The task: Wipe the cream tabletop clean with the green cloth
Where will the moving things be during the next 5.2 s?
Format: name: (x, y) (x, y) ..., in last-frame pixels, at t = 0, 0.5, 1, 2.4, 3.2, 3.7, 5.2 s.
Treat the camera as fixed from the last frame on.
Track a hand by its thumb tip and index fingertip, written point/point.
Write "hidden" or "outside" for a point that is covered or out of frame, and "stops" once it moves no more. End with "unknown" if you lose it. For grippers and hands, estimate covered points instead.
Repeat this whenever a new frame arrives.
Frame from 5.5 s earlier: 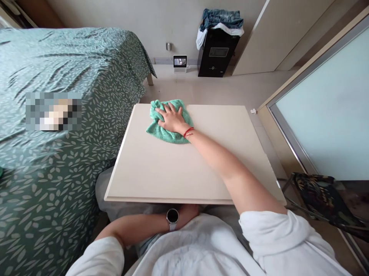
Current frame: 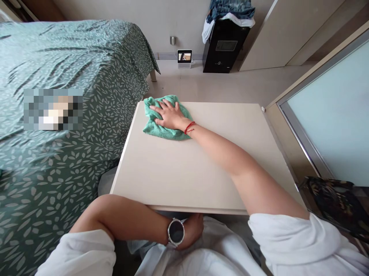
green cloth: (167, 119) (169, 156) (176, 165) (201, 172) (207, 152) (222, 170) (239, 162)
left hand: (191, 224)/(194, 218) (193, 224)/(195, 218) (192, 224)/(194, 217) (190, 217)/(189, 213) (190, 223)/(193, 217) unknown
right hand: (156, 120)/(150, 107) (159, 166)/(145, 149) (169, 175)/(152, 163) (179, 177)/(173, 156) (185, 160)/(183, 133) (206, 176)/(191, 157) (223, 162)/(211, 145)

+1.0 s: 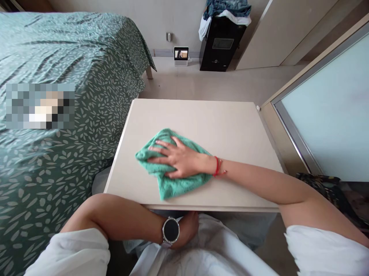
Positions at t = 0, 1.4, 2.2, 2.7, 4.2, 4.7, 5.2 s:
green cloth: (172, 163) (196, 170) (203, 150) (217, 168) (233, 160) (226, 116) (242, 170)
left hand: (188, 222)/(190, 214) (187, 214)/(186, 211) (186, 221)/(190, 215) unknown
right hand: (164, 174)/(147, 162) (175, 175)/(169, 154) (181, 158)/(179, 132) (202, 174)/(186, 156) (218, 160)/(206, 144) (212, 111)/(211, 99) (226, 165)/(219, 145)

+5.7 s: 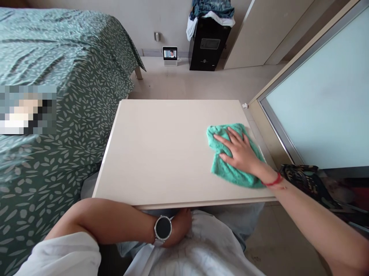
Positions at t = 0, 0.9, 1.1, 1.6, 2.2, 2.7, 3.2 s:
green cloth: (235, 155) (239, 135) (250, 163) (237, 174) (217, 113) (222, 179) (208, 147)
right hand: (219, 152)/(212, 135) (224, 128)/(224, 113) (236, 155)/(235, 134) (219, 167)/(212, 148) (205, 107)/(205, 96) (207, 179)/(196, 159) (193, 148)/(186, 131)

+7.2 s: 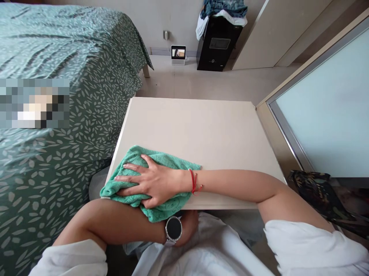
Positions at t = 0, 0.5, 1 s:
green cloth: (150, 182) (145, 115) (138, 149)
right hand: (139, 196)/(119, 193) (129, 119)/(125, 105) (126, 156)/(111, 147)

